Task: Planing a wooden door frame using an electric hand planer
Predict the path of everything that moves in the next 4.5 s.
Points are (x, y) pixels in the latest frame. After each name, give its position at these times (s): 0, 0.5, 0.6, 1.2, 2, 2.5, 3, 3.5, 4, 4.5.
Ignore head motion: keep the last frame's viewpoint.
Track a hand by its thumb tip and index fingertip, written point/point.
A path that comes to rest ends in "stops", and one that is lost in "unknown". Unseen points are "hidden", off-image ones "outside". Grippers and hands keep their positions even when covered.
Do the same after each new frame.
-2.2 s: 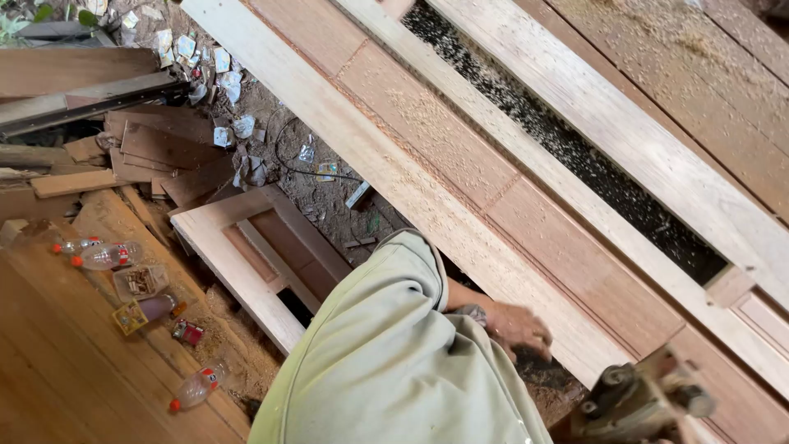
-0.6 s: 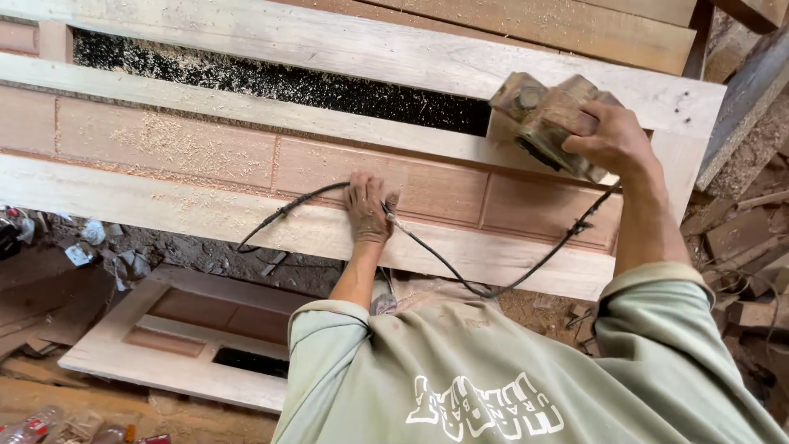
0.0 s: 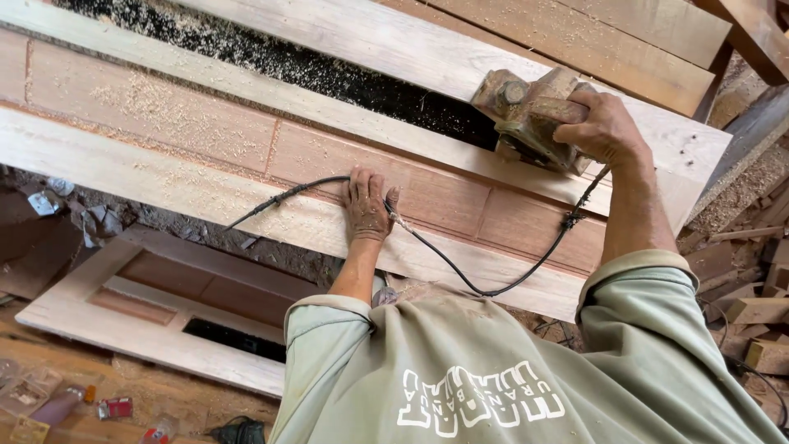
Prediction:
electric hand planer: (540, 121) (530, 153) (539, 169) (493, 146) (515, 102) (399, 60) (258, 9) outside outside (593, 256)
black power cord: (397, 218) (395, 225) (399, 226) (398, 220) (347, 160) (353, 157) (259, 147) (236, 133) (235, 151) (385, 210)
left hand: (396, 186)/(382, 176) (396, 187)/(382, 179) (397, 186)/(381, 180) (398, 185)/(382, 178) (330, 118)/(311, 108) (341, 121)/(324, 109) (238, 109)/(239, 105) (218, 100)/(211, 97) (200, 100)/(206, 97) (388, 163)/(383, 155)
right hand: (564, 136)/(561, 120) (550, 184)/(556, 162) (556, 201)/(563, 179) (506, 174)/(511, 153) (550, 126)/(547, 108) (425, 70)/(432, 62) (274, 10)/(287, 2) outside outside (594, 266)/(613, 260)

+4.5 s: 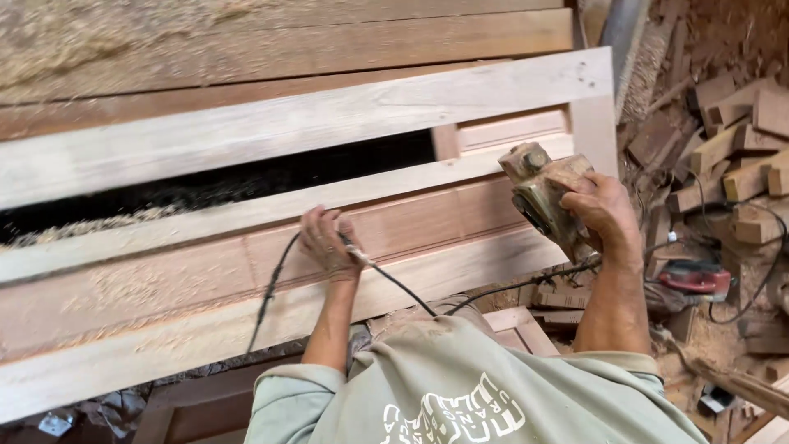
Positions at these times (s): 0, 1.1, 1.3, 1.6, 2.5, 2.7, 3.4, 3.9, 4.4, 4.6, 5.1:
electric hand planer: (552, 197) (598, 80) (603, 72) (605, 81) (610, 64) (626, 97) (599, 69) (608, 61) (611, 55) (601, 85) (613, 95)
black power cord: (365, 259) (463, 209) (465, 209) (465, 207) (462, 209) (464, 211) (467, 214) (467, 213) (467, 211) (465, 213) (460, 217)
left hand: (345, 220)/(336, 215) (445, 178)/(428, 169) stops
right hand: (558, 206)/(569, 192) (619, 84)/(623, 81) (618, 78)/(624, 75) (618, 87)/(621, 81) (627, 59)/(621, 44) (648, 100)/(641, 95) (620, 74)/(620, 69) (624, 53)/(620, 44) (622, 50)/(615, 33) (615, 83)/(619, 75) (634, 101)/(640, 95)

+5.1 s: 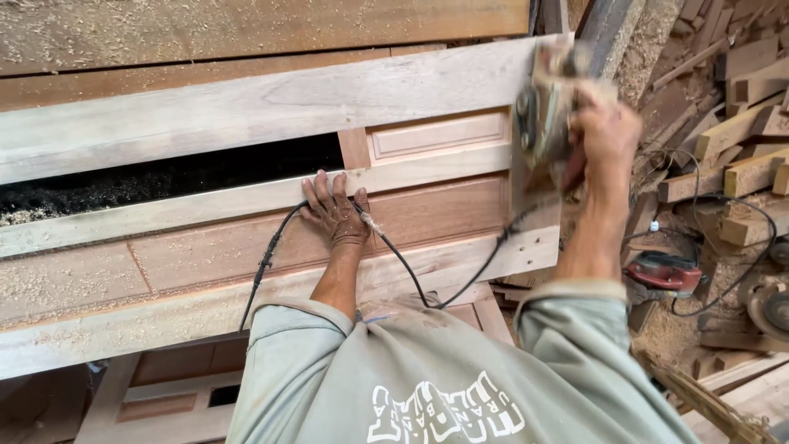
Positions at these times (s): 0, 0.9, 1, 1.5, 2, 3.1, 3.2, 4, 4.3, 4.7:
electric hand planer: (557, 113) (554, 126) (555, 109) (555, 112) (554, 141) (593, 105) (587, 105) (493, 100) (451, 104) (390, 112)
black power cord: (376, 231) (377, 226) (376, 223) (376, 227) (384, 232) (389, 221) stops
right hand: (578, 126)/(587, 119) (561, 143)/(570, 138) (561, 122)/(569, 118) (572, 114)/(568, 111) (573, 168)/(584, 169) (631, 138)/(624, 111) (629, 131)/(621, 104) (512, 129)/(513, 115) (486, 124)/(475, 107) (425, 127)/(422, 113)

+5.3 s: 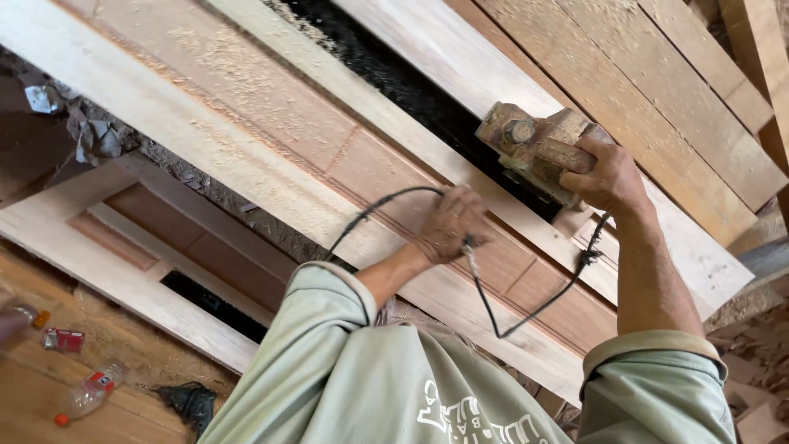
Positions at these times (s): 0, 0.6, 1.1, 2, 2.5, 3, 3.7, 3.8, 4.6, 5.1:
electric hand planer: (542, 153) (436, 64) outside outside outside outside (486, 224) (496, 266) (620, 222) (543, 145)
black power cord: (471, 259) (242, 99) (235, 37) (196, 10) outside (192, 13) (225, 93) (270, 138) (415, 181) (414, 182)
left hand: (490, 236)/(482, 205) (213, 45)/(208, 29) outside outside outside outside (194, 26)/(193, 15) (253, 73)/(255, 57) (405, 139)/(384, 117) (407, 138)/(384, 117)
right hand: (568, 178)/(573, 168) (461, 81)/(474, 79) outside outside outside unknown

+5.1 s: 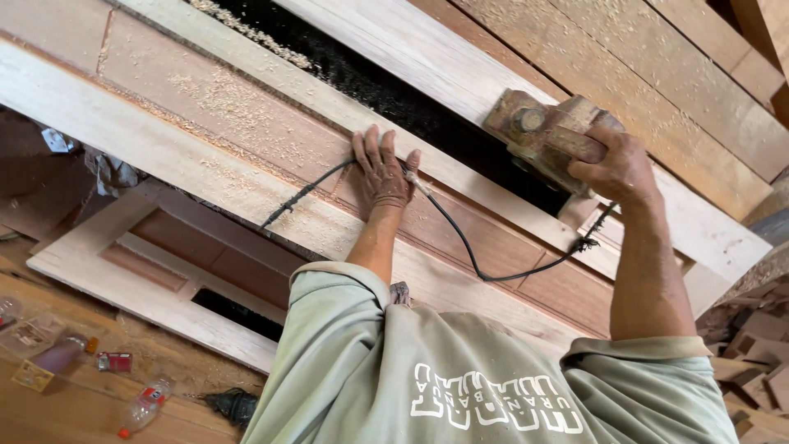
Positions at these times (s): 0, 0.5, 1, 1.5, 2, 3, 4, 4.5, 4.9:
electric hand planer: (552, 142) (402, 33) outside (564, 137) outside (515, 63) (596, 140) (482, 54) outside
black power cord: (427, 192) (414, 183) (412, 190) (415, 194) (416, 189) (417, 192) (425, 195) (415, 193) (409, 186)
right hand: (577, 169)/(579, 148) (425, 47)/(433, 36) (362, 7)/(360, 2) (593, 162)/(600, 157) (401, 11)/outside (548, 91)/(554, 81) (621, 174)/(625, 157) (507, 80)/(512, 66) outside

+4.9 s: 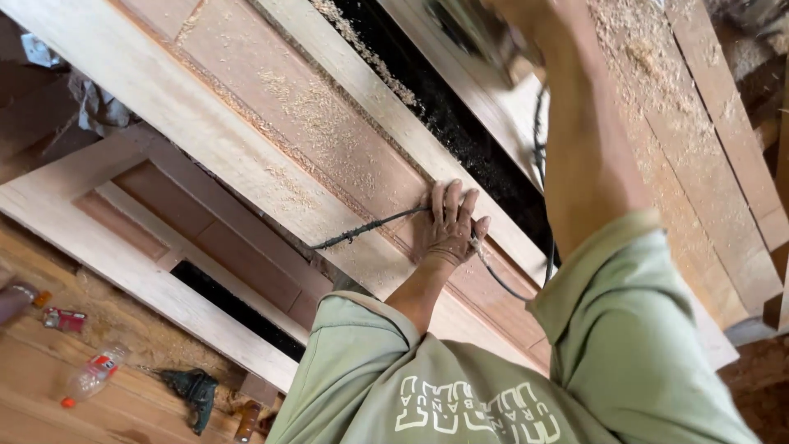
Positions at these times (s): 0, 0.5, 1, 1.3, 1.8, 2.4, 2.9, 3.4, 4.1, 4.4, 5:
electric hand planer: (483, 27) (619, 216) (663, 377) (680, 332) (656, 266) (573, 137) outside outside (644, 391) (680, 371) (680, 304)
black power cord: (478, 252) (475, 258) (495, 265) (511, 277) (511, 273) (420, 214) (343, 134) (353, 137) (477, 282) (531, 302) (535, 296)
left hand: (487, 220)/(476, 187) (483, 217)/(474, 192) (503, 227)/(485, 199) (516, 240)/(502, 215) (514, 234)/(500, 210) (424, 169)/(403, 137) (316, 73)/(290, 52) (330, 85)/(306, 56) (491, 228)/(483, 206) (545, 261)/(538, 237) (540, 258)/(535, 233)
right hand: (512, 38)/(516, 23) (634, 246)/(643, 237) (669, 402)/(679, 391) (682, 372)/(689, 359) (674, 304)/(676, 280) (599, 167)/(603, 151) outside outside (654, 404)/(663, 391) (676, 402)/(693, 381) (689, 343)/(692, 318)

